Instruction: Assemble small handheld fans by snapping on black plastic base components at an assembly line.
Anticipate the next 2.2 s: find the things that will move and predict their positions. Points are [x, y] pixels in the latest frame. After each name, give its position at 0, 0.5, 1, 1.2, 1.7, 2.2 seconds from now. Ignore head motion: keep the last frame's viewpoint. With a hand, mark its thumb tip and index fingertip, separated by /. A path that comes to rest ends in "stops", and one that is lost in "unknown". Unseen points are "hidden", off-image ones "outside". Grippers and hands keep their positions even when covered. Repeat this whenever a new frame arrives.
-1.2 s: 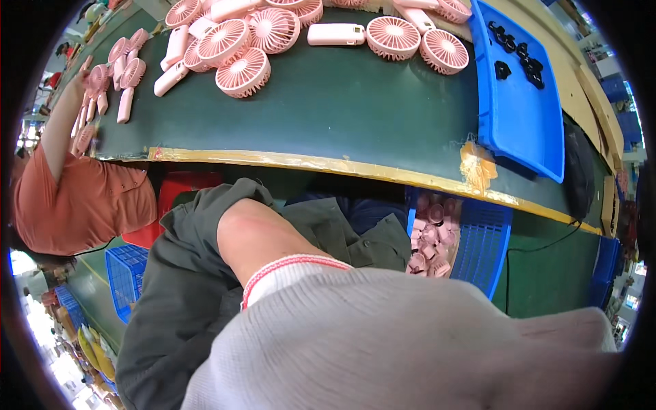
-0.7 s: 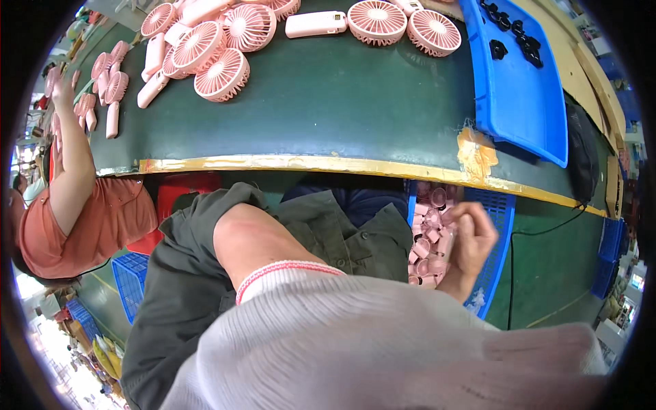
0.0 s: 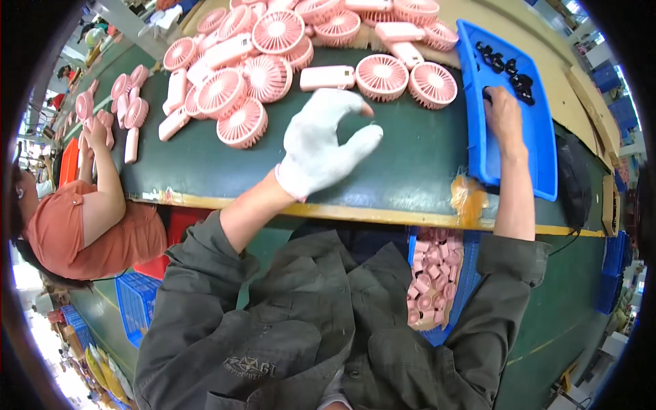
pink handheld fan: [365, 77] [387, 97] [398, 126] [403, 126] [371, 89] [375, 126]
black plastic base component: hidden [503, 91] [498, 94] [506, 118] [448, 142] [358, 167]
left hand: [369, 132]/[362, 112] [379, 121]/[358, 100] [386, 143]/[370, 127] [390, 144]/[374, 129] [375, 106]/[362, 115] [382, 171]/[374, 176]
right hand: [486, 101]/[487, 92] [499, 91]/[506, 81] [510, 96]/[515, 92] [513, 107]/[513, 101] [446, 147]/[452, 135] [378, 175]/[374, 167]

